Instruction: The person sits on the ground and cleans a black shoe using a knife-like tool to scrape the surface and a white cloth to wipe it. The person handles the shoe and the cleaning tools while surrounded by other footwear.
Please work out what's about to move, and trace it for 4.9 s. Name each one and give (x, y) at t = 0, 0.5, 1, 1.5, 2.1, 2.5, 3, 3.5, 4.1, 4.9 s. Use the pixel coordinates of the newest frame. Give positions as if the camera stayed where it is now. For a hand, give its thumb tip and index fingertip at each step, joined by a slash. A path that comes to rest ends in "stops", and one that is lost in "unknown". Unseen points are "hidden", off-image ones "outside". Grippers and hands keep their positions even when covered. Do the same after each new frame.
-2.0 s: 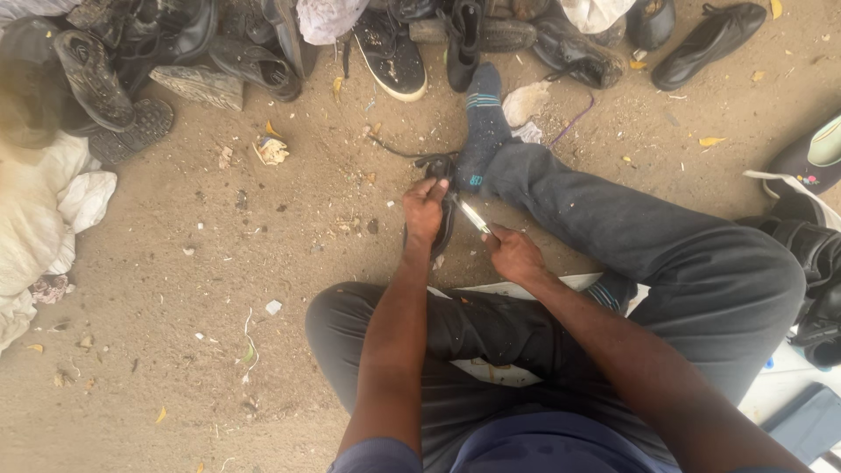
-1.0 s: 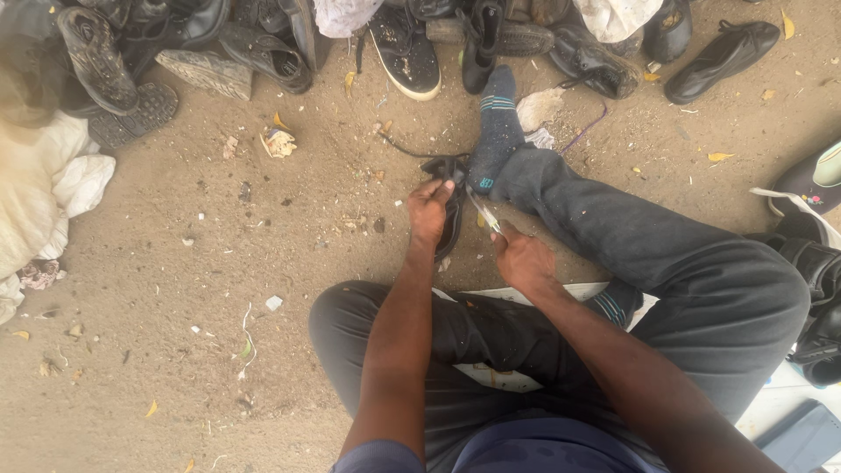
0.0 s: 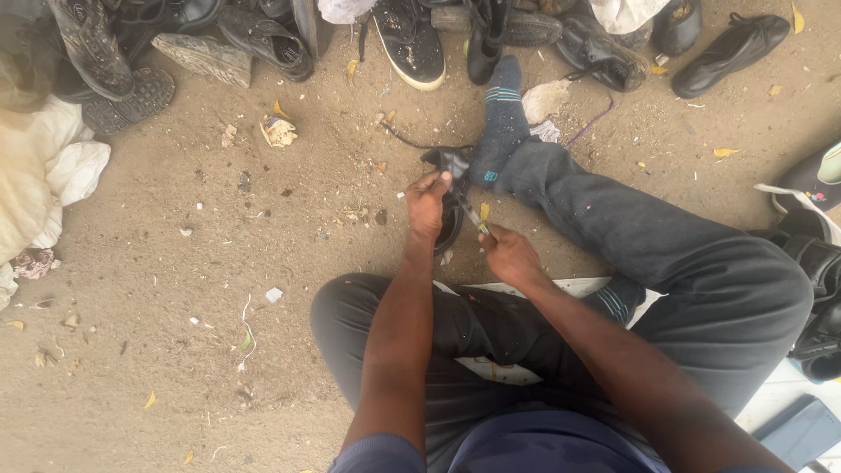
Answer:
knife: (476, 219) (475, 222) (471, 230) (494, 264) (506, 247) (493, 227) (493, 233) (495, 248) (498, 273) (463, 298)
black shoe with white-stitched sole: (448, 201) (448, 198) (448, 195) (454, 203) (465, 216) (465, 210) (463, 207) (463, 206) (460, 211) (453, 207)
left hand: (448, 176)/(453, 174) (442, 174)/(446, 170) (438, 172)/(441, 172) (467, 182)/(462, 186) (468, 199)/(463, 192) (471, 196)/(466, 190) (469, 195)/(471, 195) (464, 189)/(467, 188) (461, 192)/(465, 188) (422, 185)/(421, 175)
right hand: (482, 234)/(482, 232) (479, 239)/(482, 241) (474, 246)/(478, 251) (503, 279)/(508, 275) (517, 265)/(518, 259) (497, 242)/(497, 233) (502, 252)/(505, 246) (502, 266)/(508, 276) (505, 291)/(505, 301) (466, 323)/(472, 301)

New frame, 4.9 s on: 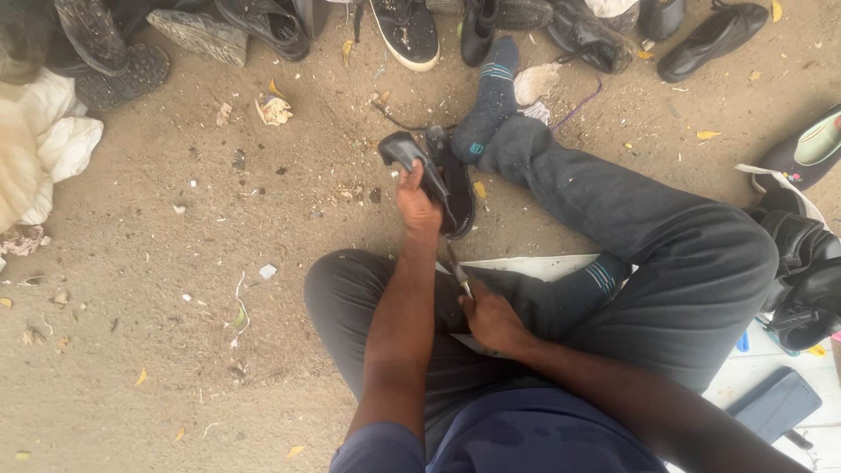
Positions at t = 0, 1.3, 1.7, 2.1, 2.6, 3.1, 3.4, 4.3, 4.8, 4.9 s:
knife: (459, 272) hidden (459, 177) (439, 173) (465, 225) (471, 278) (480, 270) outside (570, 182) (530, 200)
black shoe with white-stitched sole: (448, 184) (454, 197) (452, 197) (451, 198) (460, 196) (457, 205) (453, 201) (453, 201) (458, 190) (446, 191)
black leather shoe upper: hidden (381, 213) (381, 225) (385, 223) (390, 225) (404, 252) (407, 262) (832, 67) hidden hidden
left hand: (417, 162)/(417, 153) (429, 190)/(416, 185) (431, 181)/(424, 184) (433, 177)/(428, 183) (433, 185)/(425, 188) (428, 212)/(417, 214) (431, 237)/(421, 236) (418, 252)/(407, 243) (452, 217)/(441, 227) (434, 214)/(428, 218)
right hand: (461, 296)/(467, 275) (711, 53)/(707, 54) (474, 197)/(477, 182) (458, 197)/(460, 191) (475, 236)/(473, 235) (481, 266)/(477, 257) (509, 273)/(512, 274) (741, 139)/(758, 123) (553, 215)/(558, 194) (524, 233)/(530, 230)

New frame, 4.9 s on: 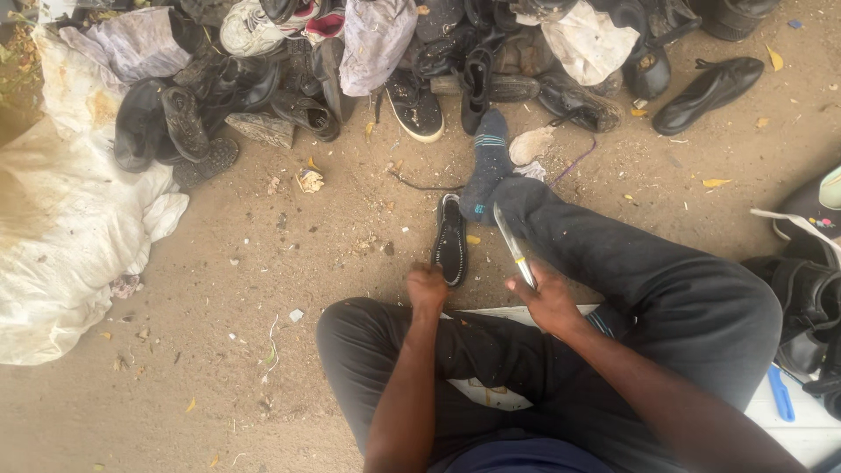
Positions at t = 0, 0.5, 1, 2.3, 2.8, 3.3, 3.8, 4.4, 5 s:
knife: (515, 250) (506, 247) (502, 265) (507, 269) (505, 280) (516, 284) (488, 256) (459, 250) (464, 253)
dusty black shoe: (498, 88) (498, 88) (498, 88) (490, 90) (437, 214) (446, 228) (439, 221) stops
black lace-up shoe: (476, 88) (476, 88) (483, 48) (463, 72) stops
left hand: (438, 262)/(434, 266) (158, 129)/(145, 131) (506, 55)/(497, 59) (515, 89)/(511, 80) (466, 233)/(445, 204) (440, 249)/(430, 238) (439, 234)/(435, 224) (437, 241)/(431, 235) (433, 234)/(427, 229)
right hand: (509, 280)/(517, 278) (511, 277)/(516, 257) (516, 287)/(515, 271) (530, 292)/(526, 281) (530, 303)/(529, 295) (527, 312)/(528, 296) (498, 281)/(505, 267) (476, 277)/(476, 253) (468, 266)/(467, 255)

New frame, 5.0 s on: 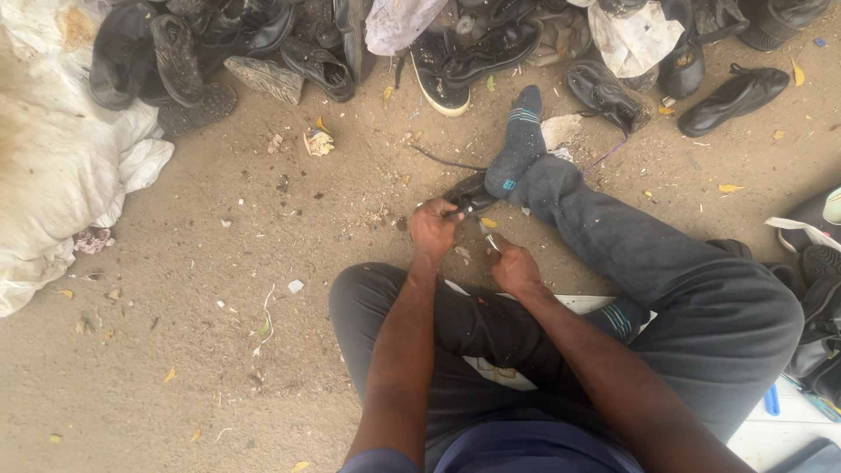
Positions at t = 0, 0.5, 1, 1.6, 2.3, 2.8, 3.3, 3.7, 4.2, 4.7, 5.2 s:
knife: (488, 236) (471, 240) (462, 245) (476, 281) (520, 295) (535, 295) (527, 268) (523, 293) (540, 263) (530, 266) (515, 266)
dusty black shoe: (459, 201) (459, 203) (460, 201) (466, 219) (493, 228) (511, 232) (519, 232) (521, 228) (476, 257) (474, 252) (476, 250)
left hand: (459, 214)/(453, 209) (461, 216)/(453, 208) (461, 211)/(453, 205) (467, 237)/(459, 236) (500, 238)/(496, 251) (510, 235)/(510, 238) (510, 231)/(517, 228) (522, 261)/(519, 254) (520, 243)/(519, 237) (516, 236)/(512, 226) (504, 226)/(495, 220)
right hand: (491, 250)/(489, 238) (477, 255)/(470, 258) (462, 257)/(459, 264) (475, 290)/(475, 284) (528, 325)/(533, 306) (531, 313)/(538, 301) (518, 285)/(513, 289) (519, 310)/(516, 314) (547, 272)/(545, 267) (536, 284)/(543, 283) (519, 287)/(525, 278)

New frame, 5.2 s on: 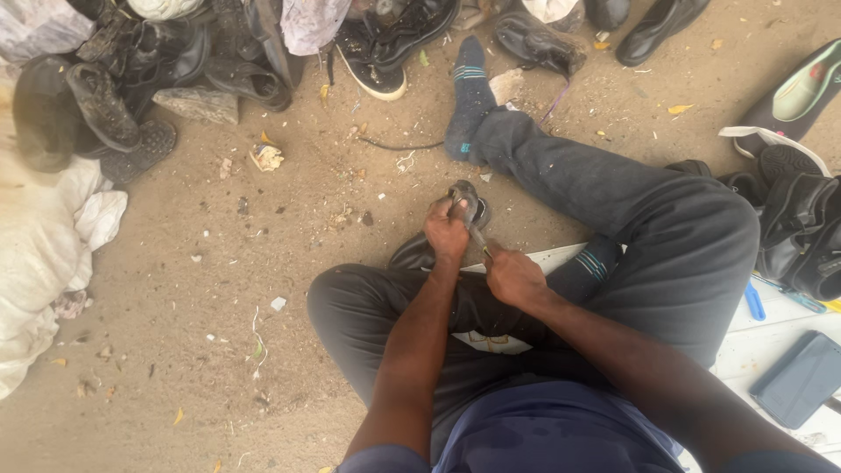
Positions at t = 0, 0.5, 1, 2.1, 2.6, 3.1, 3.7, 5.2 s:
knife: (480, 240) (478, 253) (471, 269) (470, 217) (473, 228) (490, 237) (488, 230) (489, 242)
dusty black shoe: (442, 233) (444, 232) (441, 230) (439, 203) (439, 203) (449, 204) (449, 206) (452, 196)
left hand: (463, 203)/(454, 200) (456, 201)/(453, 203) (440, 198)/(442, 194) (449, 206)/(441, 199) (442, 195)/(438, 195) (465, 228)/(435, 183) (469, 239)/(444, 193) (460, 213)/(447, 189)
right hand: (487, 260)/(492, 250) (489, 285)/(494, 265) (475, 286)/(477, 273) (478, 232)/(473, 214) (480, 238)/(479, 225) (497, 253)/(501, 245) (491, 241)/(486, 223) (503, 268)/(500, 247)

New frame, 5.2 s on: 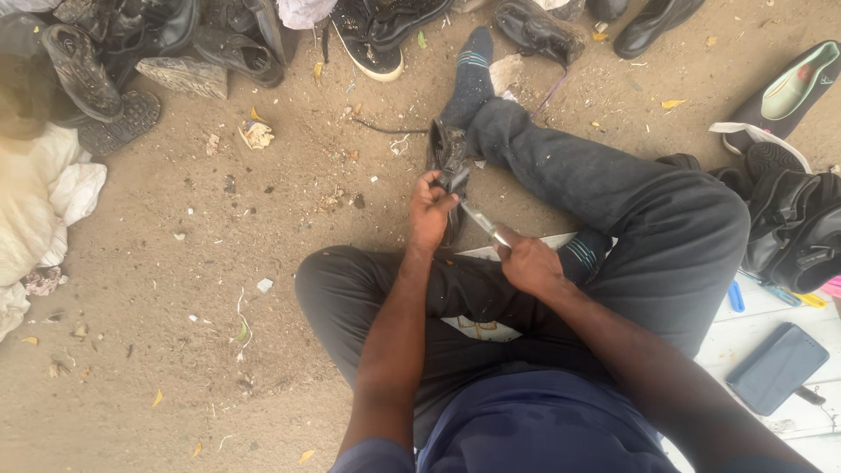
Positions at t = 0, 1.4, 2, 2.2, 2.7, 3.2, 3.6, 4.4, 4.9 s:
knife: (485, 225) (489, 266) (480, 256) (472, 268) (468, 208) (447, 207) (440, 205) (436, 209) (441, 221)
dusty black shoe: (448, 177) (460, 189) (460, 186) (457, 184) (448, 198) (437, 194) (431, 193) (430, 196) (432, 200)
left hand: (455, 195)/(443, 170) (461, 199)/(448, 173) (450, 196)/(439, 177) (441, 197)/(433, 189) (417, 215)/(369, 192) (431, 206)/(388, 175) (427, 209)/(391, 184) (422, 211)/(389, 193) (423, 219)/(401, 211)
right hand: (498, 251)/(495, 229) (492, 291)/(499, 268) (472, 265)/(473, 246) (463, 290)/(471, 263) (485, 240)/(486, 215) (461, 225)/(458, 207) (448, 217)/(447, 212) (442, 217)/(437, 203) (457, 234)/(449, 222)

